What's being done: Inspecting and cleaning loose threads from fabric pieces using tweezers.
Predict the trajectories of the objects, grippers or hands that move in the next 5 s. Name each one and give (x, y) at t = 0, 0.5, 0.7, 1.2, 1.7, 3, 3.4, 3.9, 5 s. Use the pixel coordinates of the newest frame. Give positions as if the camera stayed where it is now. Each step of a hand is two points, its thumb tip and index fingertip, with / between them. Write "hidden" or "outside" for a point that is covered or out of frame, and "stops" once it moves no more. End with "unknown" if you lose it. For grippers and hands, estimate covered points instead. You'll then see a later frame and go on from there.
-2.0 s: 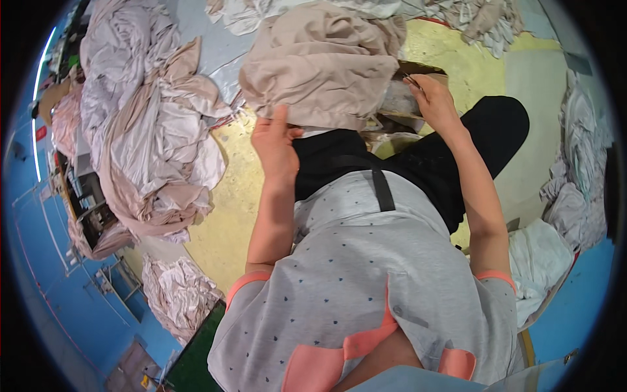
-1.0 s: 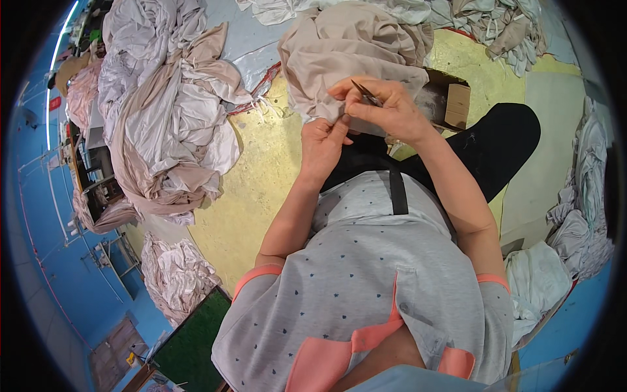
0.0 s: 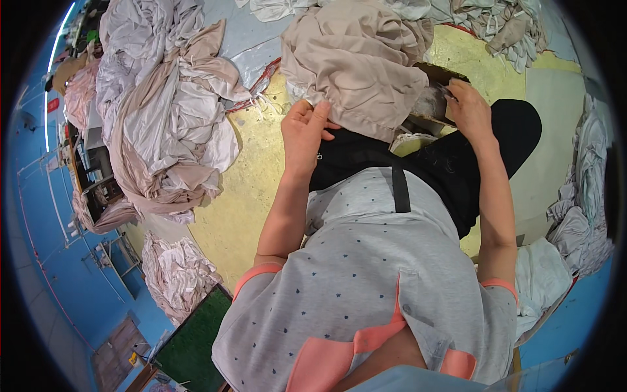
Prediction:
small metal thread snips: (447, 92) (368, 108) (386, 98) (371, 92) (386, 98) (438, 88) (375, 123) (402, 133) (417, 148)
left hand: (328, 104)/(330, 116) (321, 101)/(324, 107) (322, 102)/(323, 107) (320, 101)/(321, 104) (323, 101)/(324, 105) (323, 85)/(322, 96) (302, 73)/(295, 81) (265, 60)/(276, 70) (329, 113)/(328, 123)
right hand: (450, 95)/(449, 85) (367, 115)/(370, 107) (367, 109)/(371, 106) (358, 96)/(360, 101) (368, 114)/(370, 117) (434, 92)/(436, 89) (372, 130)/(377, 117) (411, 134)/(406, 126) (423, 149)/(420, 140)

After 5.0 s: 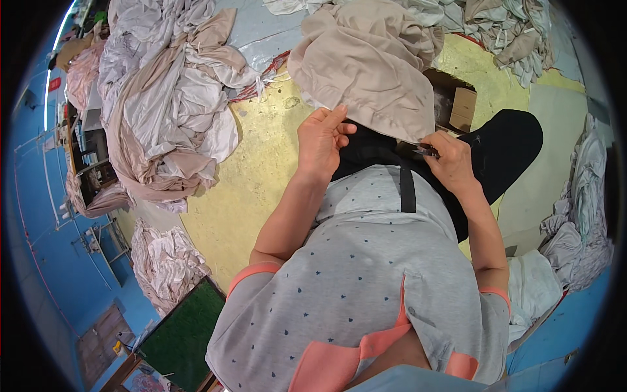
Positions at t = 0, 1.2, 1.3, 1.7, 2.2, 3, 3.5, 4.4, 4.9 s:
small metal thread snips: (424, 150) (395, 98) (399, 103) (376, 121) (380, 120) (381, 118) (382, 117) (406, 111) (387, 117)
left hand: (342, 106)/(340, 117) (355, 116)/(358, 121) (356, 116)/(358, 119) stops
right hand: (430, 151)/(429, 142) (382, 101)/(386, 101) (386, 105)/(388, 103) (383, 131)/(381, 109) (381, 128)/(379, 106) (379, 126)/(378, 109) (382, 125)/(380, 109) (391, 112)/(393, 108) (388, 126)/(388, 110)

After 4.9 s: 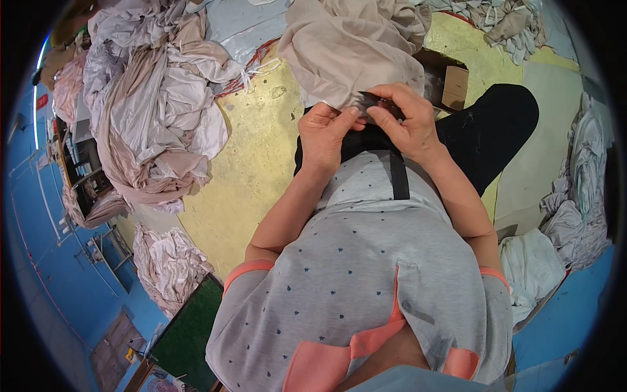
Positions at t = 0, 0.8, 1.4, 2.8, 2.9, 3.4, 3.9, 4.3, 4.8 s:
small metal thread snips: (373, 101) (380, 111) (398, 98) (423, 97) (407, 110) (385, 113) (383, 112) (388, 110) (423, 95)
left hand: (354, 110)/(353, 108) (348, 105)/(348, 106) (323, 90)/(326, 97) (361, 104)/(364, 109) (362, 104)/(364, 110) (363, 106)/(363, 109) (364, 109)/(366, 110) (363, 108)/(365, 110) (355, 102)/(357, 112)
right hand: (375, 110)/(374, 94) (366, 118)/(372, 106) (377, 103)/(380, 97) (414, 98)/(405, 92) (406, 117)/(400, 99) (393, 122)/(392, 104) (391, 121)/(389, 103) (395, 119)/(394, 102) (398, 92)/(403, 91)

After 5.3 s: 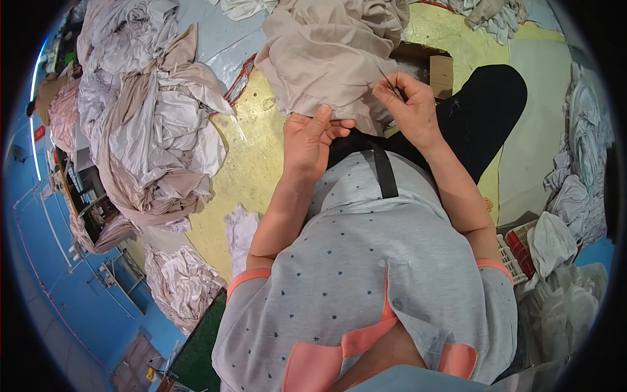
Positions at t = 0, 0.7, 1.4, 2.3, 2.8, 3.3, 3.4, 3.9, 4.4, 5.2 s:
small metal thread snips: (393, 86) (361, 100) (365, 101) (339, 123) (370, 123) (369, 129) (373, 130) (389, 130) (351, 134) (452, 78)
left hand: (326, 106)/(336, 106) (301, 107)/(301, 102) (314, 115)/(313, 117) (317, 123)/(319, 130) (317, 127)/(319, 131) (336, 131)/(334, 126) (338, 128)/(338, 123) (339, 123)/(338, 116) (319, 124)/(319, 121) (432, 105)/(434, 75)
right hand: (372, 100)/(374, 92) (345, 107)/(352, 106) (351, 112)/(350, 101) (351, 128)/(348, 116) (356, 136)/(362, 123) (355, 133)/(358, 128) (357, 134)/(360, 129) (367, 132)/(371, 130) (353, 139)/(350, 126) (450, 73)/(460, 62)

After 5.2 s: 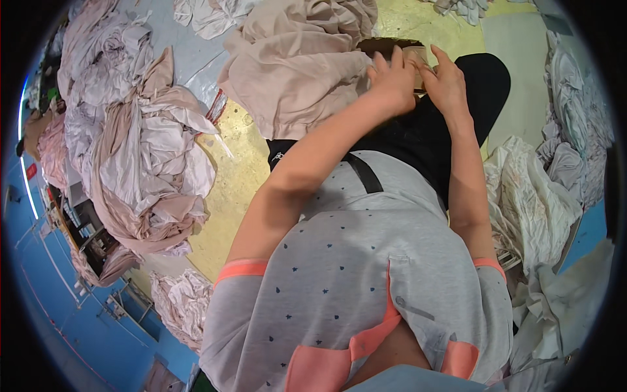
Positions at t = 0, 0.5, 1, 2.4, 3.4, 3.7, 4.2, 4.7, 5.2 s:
beige fabric piece: (299, 67) (298, 66) (272, 51) (297, 55) (309, 42) (304, 52) (306, 56) (303, 61) (302, 62)
small metal thread snips: (423, 67) (348, 48) (310, 13) (387, 71) (406, 72) (410, 66) (412, 70) (411, 66) (408, 63)
left hand: (407, 97)/(405, 66) (250, 70)/(243, 72) (186, 77)/(184, 78) (219, 104)/(223, 103) (310, 80)/(289, 55) (348, 125)/(339, 112) (355, 91)/(349, 82) (313, 98)/(308, 87) (271, 108)/(281, 98)
right hand: (420, 62)/(429, 49) (336, 55)/(337, 44) (299, 17)/(298, 6) (362, 78)/(371, 83) (377, 77)/(387, 82) (387, 69)/(393, 75) (389, 72)/(395, 80) (391, 69)/(397, 77) (390, 65)/(398, 72)

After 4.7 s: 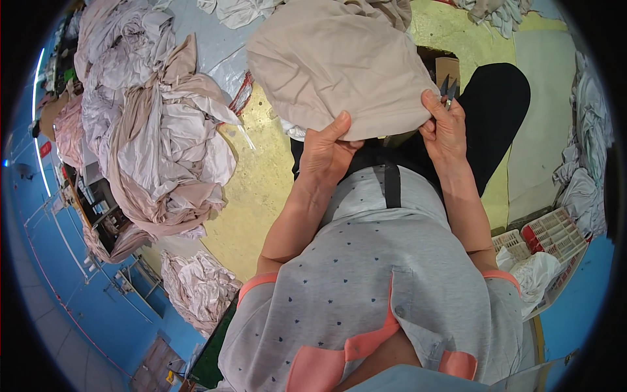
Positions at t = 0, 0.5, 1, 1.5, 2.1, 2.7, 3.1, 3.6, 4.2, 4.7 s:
beige fabric piece: (338, 69) (334, 69) (338, 64) (334, 67) (319, 60) (319, 66) (319, 59) (324, 63) (332, 56) (328, 61)
small metal thread snips: (448, 92) (445, 86) (462, 82) (453, 86) (325, 103) (371, 85) (315, 113) (360, 85) (315, 118) (360, 97)
left hand: (347, 114)/(341, 98) (304, 119)/(314, 108) (286, 117)/(289, 102) (288, 117)/(291, 102) (309, 123)/(309, 104) (318, 124)/(313, 107) (325, 131)/(324, 120) (327, 125)/(330, 125) (326, 134)/(331, 138) (333, 124)/(324, 148)
right hand: (428, 92)/(433, 100) (427, 86)/(434, 94) (440, 79)/(444, 84) (432, 85)/(435, 80) (315, 115)/(314, 103) (347, 87)/(348, 81) (312, 122)/(309, 110) (345, 96)/(348, 90) (328, 119)/(323, 108) (348, 98)/(351, 91)

